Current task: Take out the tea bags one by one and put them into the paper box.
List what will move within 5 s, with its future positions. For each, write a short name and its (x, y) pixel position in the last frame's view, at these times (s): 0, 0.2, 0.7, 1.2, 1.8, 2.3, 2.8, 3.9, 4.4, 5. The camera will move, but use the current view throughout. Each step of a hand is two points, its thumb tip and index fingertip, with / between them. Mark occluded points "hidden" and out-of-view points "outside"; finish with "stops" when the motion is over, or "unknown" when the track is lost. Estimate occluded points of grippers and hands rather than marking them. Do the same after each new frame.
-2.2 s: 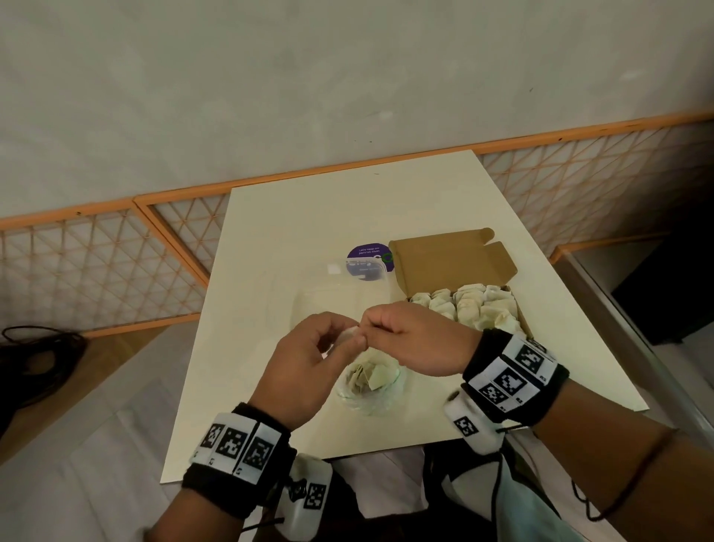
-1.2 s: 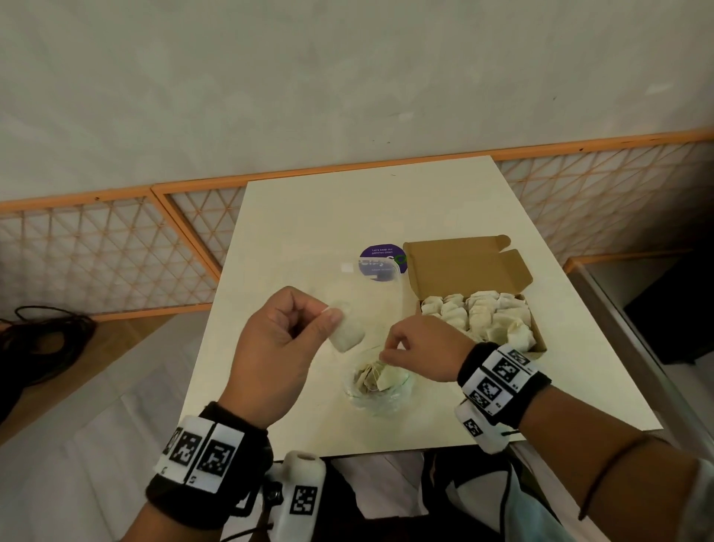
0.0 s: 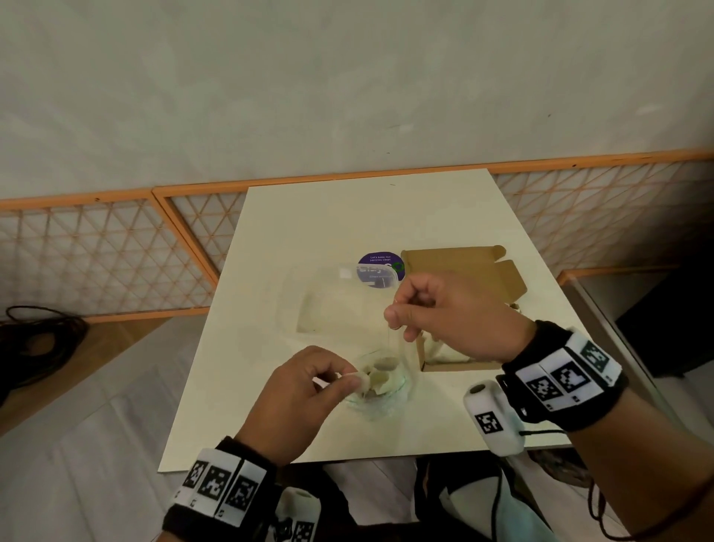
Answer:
white tea bag: (359, 382) (374, 389) (382, 375) (380, 382) (398, 365) (412, 363) (428, 351) (417, 367) (417, 351) (419, 364)
white tea bag: (385, 374) (386, 363) (398, 348) (414, 328) (462, 330) (483, 290) hidden (422, 347) (421, 346) (421, 359)
left hand: (358, 377)/(355, 383) (379, 385)/(377, 388) (404, 373)/(400, 375) (386, 369)/(382, 376) (420, 366)/(418, 369) (414, 350)/(409, 329) (417, 335)/(419, 336) (388, 330)/(410, 330) (391, 318)/(405, 317) (421, 352)/(419, 341)
right hand: (388, 311)/(399, 315) (394, 300)/(405, 305) (392, 295)/(402, 303) (414, 250)/(424, 262) (424, 263)/(432, 272) (444, 215)/(455, 231) (399, 301)/(410, 306) (403, 257)/(389, 283) (403, 258)/(391, 280) (409, 252)/(403, 269)

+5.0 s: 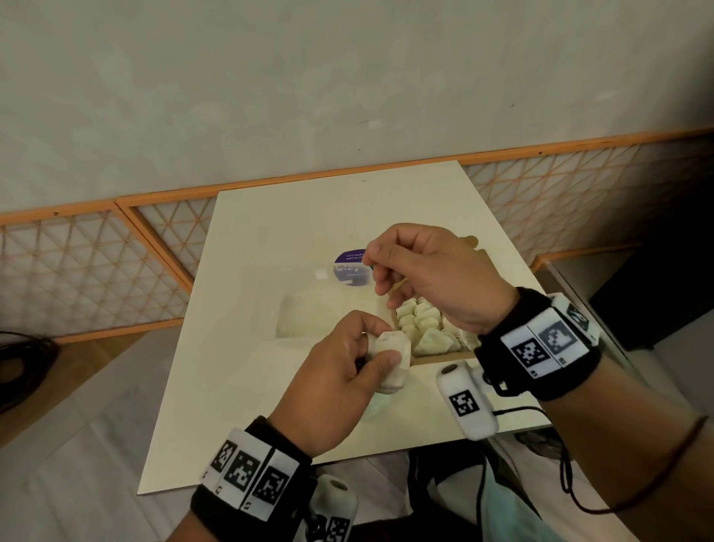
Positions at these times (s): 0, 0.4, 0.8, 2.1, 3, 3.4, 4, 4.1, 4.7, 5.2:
white tea bag: (392, 361) (378, 359) (376, 357) (365, 350) (489, 240) (459, 307) (442, 340) (444, 344) (449, 340) (449, 340)
white tea bag: (394, 355) (381, 358) (379, 354) (369, 349) (492, 237) (462, 304) (444, 339) (445, 342) (450, 337) (450, 337)
left hand: (394, 348)/(390, 338) (375, 344)/(377, 340) (377, 342)/(373, 341) (366, 337)/(364, 334) (360, 372)/(353, 370) (357, 392)/(353, 394) (352, 392)/(349, 396) (353, 393)/(349, 397) (341, 408)/(352, 397) (355, 398)/(350, 393)
right hand: (375, 250)/(371, 267) (383, 294)/(380, 310) (380, 321)/(378, 330) (377, 329)/(374, 334) (488, 246)/(496, 249) (459, 312)/(469, 314) (451, 346)/(454, 341) (452, 346)/(454, 341) (368, 380)/(351, 375) (370, 341)/(375, 342)

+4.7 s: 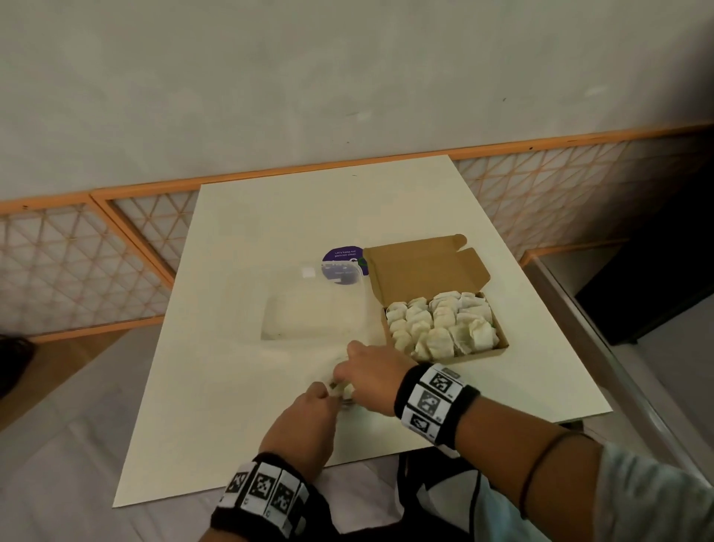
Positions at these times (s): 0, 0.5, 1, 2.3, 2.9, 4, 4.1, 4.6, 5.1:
white tea bag: hidden (348, 351) (353, 355) (338, 368) (341, 361) (346, 360) (347, 360) (337, 361) (372, 394)
white tea bag: hidden hidden hidden hidden (408, 441) (400, 441) (403, 442) (415, 421) (396, 359)
left hand: (328, 414)/(340, 401) (342, 405)/(337, 399) (352, 370)/(351, 356) (332, 363)/(335, 376) (333, 356)/(335, 367) (341, 343)/(344, 349) (340, 343)/(343, 351) (331, 344)/(333, 354) (372, 385)/(370, 397)
right hand: (357, 384)/(339, 379) (358, 345)/(364, 347) (354, 341)/(356, 352) (342, 362)/(349, 368) (353, 357)/(356, 354) (422, 465)/(403, 424) (428, 480)/(407, 430) (411, 426)/(414, 418) (384, 359)/(398, 366)

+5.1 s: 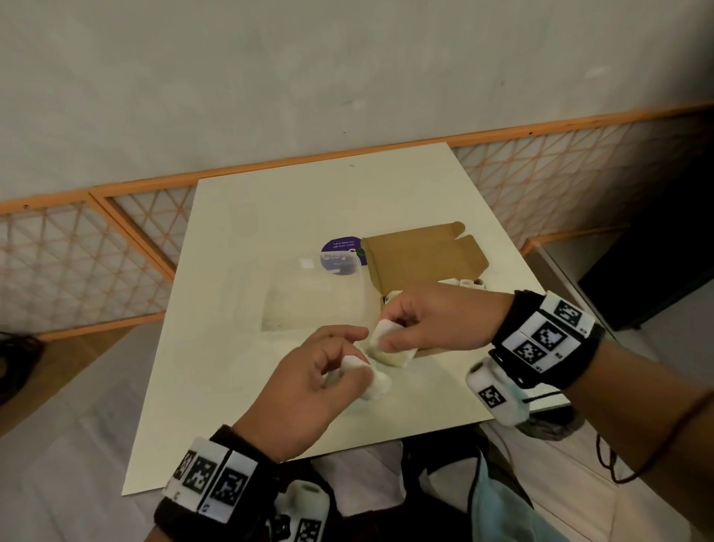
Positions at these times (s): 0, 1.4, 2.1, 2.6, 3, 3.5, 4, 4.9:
white tea bag: (368, 379) (295, 348) (305, 379) (303, 376) (327, 376) (317, 344) (306, 347) (318, 341)
white tea bag: (390, 344) (297, 351) (308, 381) (313, 378) (337, 376) (323, 345) stops
white tea bag: hidden hidden hidden (330, 346) (328, 319) (332, 325) (344, 334) (330, 336)
left hand: (367, 370)/(366, 382) (292, 333)/(292, 329) (295, 361)/(299, 367) (292, 359)/(297, 365) (318, 353)/(319, 352) (310, 330)/(315, 327) (296, 330)/(302, 331) (314, 323)/(315, 326)
right hand: (380, 345)/(393, 351) (315, 316)/(297, 314) (320, 377)/(334, 376) (332, 352)/(340, 350) (323, 333)/(337, 323) (332, 337)/(336, 305) (347, 321)/(348, 324) (332, 315)/(333, 318)

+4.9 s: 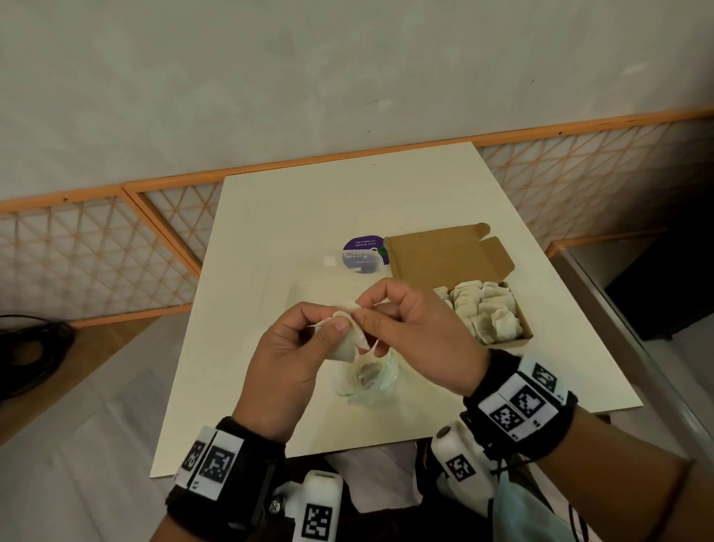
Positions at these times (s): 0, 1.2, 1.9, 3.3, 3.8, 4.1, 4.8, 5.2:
white tea bag: (345, 338) (460, 320) (449, 338) hidden hidden hidden hidden (442, 341)
white tea bag: (351, 338) (462, 320) (451, 338) hidden hidden hidden hidden (444, 337)
white tea bag: (357, 333) (465, 317) (452, 336) hidden hidden hidden hidden (446, 334)
white tea bag: hidden hidden hidden (380, 341) (376, 341) (373, 332) (373, 339) (343, 338)
white tea bag: hidden hidden hidden (378, 348) (358, 393) (356, 431) stops
left hand: (342, 320)/(343, 323) (344, 381)/(346, 369) (348, 384)/(350, 378) (347, 377)/(341, 361) (368, 346)/(370, 340) (366, 328)/(357, 324) (373, 334)/(376, 340) (337, 319)/(334, 328)
right hand: (360, 312)/(360, 316) (466, 307)/(471, 307) (449, 339)/(454, 334) (380, 332)/(376, 318) (381, 331)/(377, 327) (378, 319)/(375, 321) (374, 316)/(374, 322) (352, 391)/(356, 387)

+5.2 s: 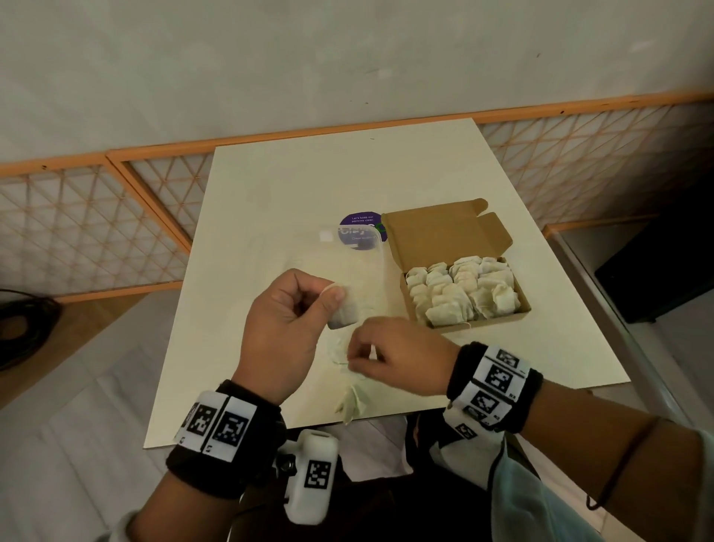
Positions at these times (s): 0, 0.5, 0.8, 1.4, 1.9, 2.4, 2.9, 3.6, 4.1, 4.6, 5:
white tea bag: (343, 310) (329, 324) (319, 322) (362, 326) (367, 332) (388, 318) (443, 297) (432, 307) (428, 311) (447, 303) (435, 319)
white tea bag: (354, 402) (347, 413) (346, 367) (372, 288) (382, 301) (406, 295) (458, 286) (441, 301) (434, 304) (456, 295) (445, 310)
left hand: (337, 290)/(334, 299) (323, 300)/(320, 309) (315, 300)/(315, 302) (359, 304)/(362, 307) (370, 319)/(369, 322) (389, 305)/(389, 309) (444, 280)/(442, 280) (400, 298)/(399, 291) (358, 327)/(357, 321) (431, 295)/(429, 304) (406, 264)/(423, 286)
right hand: (350, 363)/(353, 360) (361, 418)/(352, 397) (354, 364)/(342, 363) (379, 294)/(371, 277) (380, 305)/(370, 295) (395, 310)/(400, 302) (444, 284)/(442, 287) (435, 307)/(458, 308) (428, 308)/(445, 310) (439, 303)/(455, 308) (431, 318)/(448, 324)

